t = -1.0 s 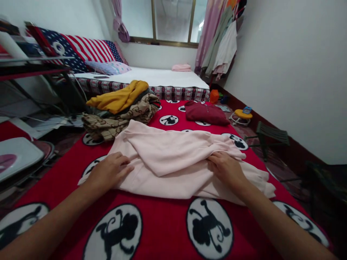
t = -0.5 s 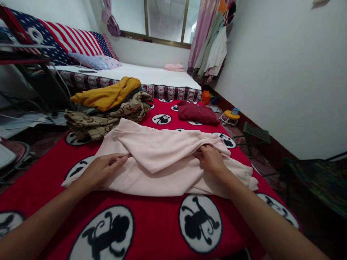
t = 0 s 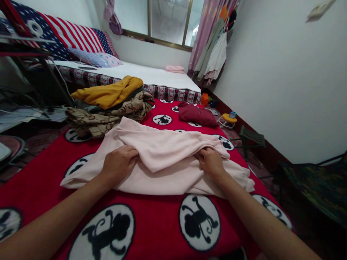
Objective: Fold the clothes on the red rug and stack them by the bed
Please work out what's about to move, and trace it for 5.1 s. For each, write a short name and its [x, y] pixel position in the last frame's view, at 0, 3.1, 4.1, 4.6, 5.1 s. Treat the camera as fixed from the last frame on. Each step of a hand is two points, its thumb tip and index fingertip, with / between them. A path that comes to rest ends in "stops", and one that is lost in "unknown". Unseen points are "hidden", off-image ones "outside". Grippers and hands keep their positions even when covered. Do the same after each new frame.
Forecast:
pale pink sweatshirt: [163, 160] [156, 156] [158, 155] [178, 160] [172, 158]
right hand: [196, 154]/[195, 153] [193, 154]/[189, 149] [203, 145]/[199, 146] [210, 146]/[209, 146] [178, 154]/[175, 144]

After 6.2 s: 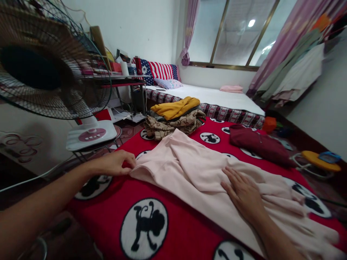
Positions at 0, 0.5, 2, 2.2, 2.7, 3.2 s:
pale pink sweatshirt: [214, 181] [206, 179] [210, 175] [193, 176] [194, 167] [197, 167]
left hand: [133, 167]/[136, 172] [210, 207]/[217, 176] [189, 152]/[193, 143] [168, 145]/[167, 136] [205, 201]/[209, 200] [195, 194]/[197, 200]
right hand: [223, 182]/[222, 170] [234, 183]/[231, 175] unknown

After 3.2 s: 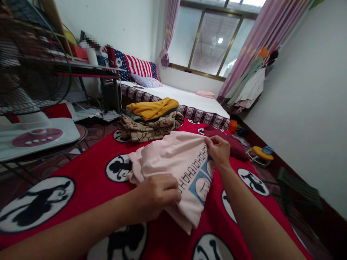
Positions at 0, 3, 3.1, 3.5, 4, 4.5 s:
pale pink sweatshirt: [176, 168] [182, 169] [182, 177] [177, 179] [180, 174] [170, 178]
left hand: [174, 196]/[176, 202] [191, 180]/[204, 175] [195, 164]/[203, 157] [183, 141]/[181, 142] [179, 134]/[173, 138] [160, 149]/[167, 145]

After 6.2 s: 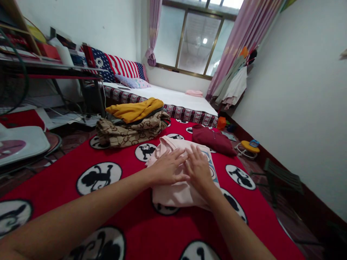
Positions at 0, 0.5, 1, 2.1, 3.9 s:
pale pink sweatshirt: [182, 177] [178, 175] [175, 174] [183, 168] [181, 168]
left hand: [188, 179]/[188, 159] [176, 167]/[174, 153] [153, 151]/[158, 149] [149, 141]/[152, 140] [182, 205]/[174, 203]
right hand: [186, 161]/[185, 150] [179, 166]/[177, 159] [176, 163]/[175, 161] [165, 150]/[162, 142] [200, 162]/[206, 157]

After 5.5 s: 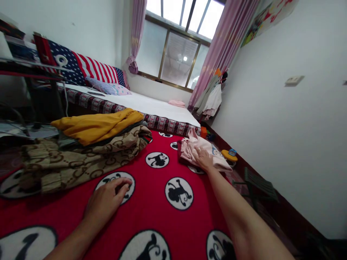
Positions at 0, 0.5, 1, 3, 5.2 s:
mustard yellow top: [98, 126] [98, 126] [98, 126] [108, 124] [121, 254]
left hand: [128, 185]/[132, 184] [128, 184]/[133, 185] [128, 185]/[133, 184] [103, 122]/[85, 118] [46, 253]/outside
right hand: [192, 154]/[194, 147] [194, 134]/[191, 138] [196, 142]/[197, 146] [181, 190]/[177, 191] [216, 194]/[211, 186]

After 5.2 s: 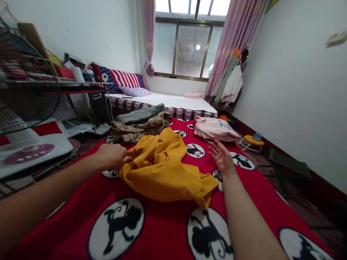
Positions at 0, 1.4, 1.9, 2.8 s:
mustard yellow top: [163, 170] [175, 178] [181, 146] [175, 148]
left hand: [134, 158]/[122, 161] [164, 162]/[160, 142] [159, 126]/[158, 111] [155, 167]/[159, 167]
right hand: [218, 144]/[216, 142] [188, 159]/[190, 151] unknown

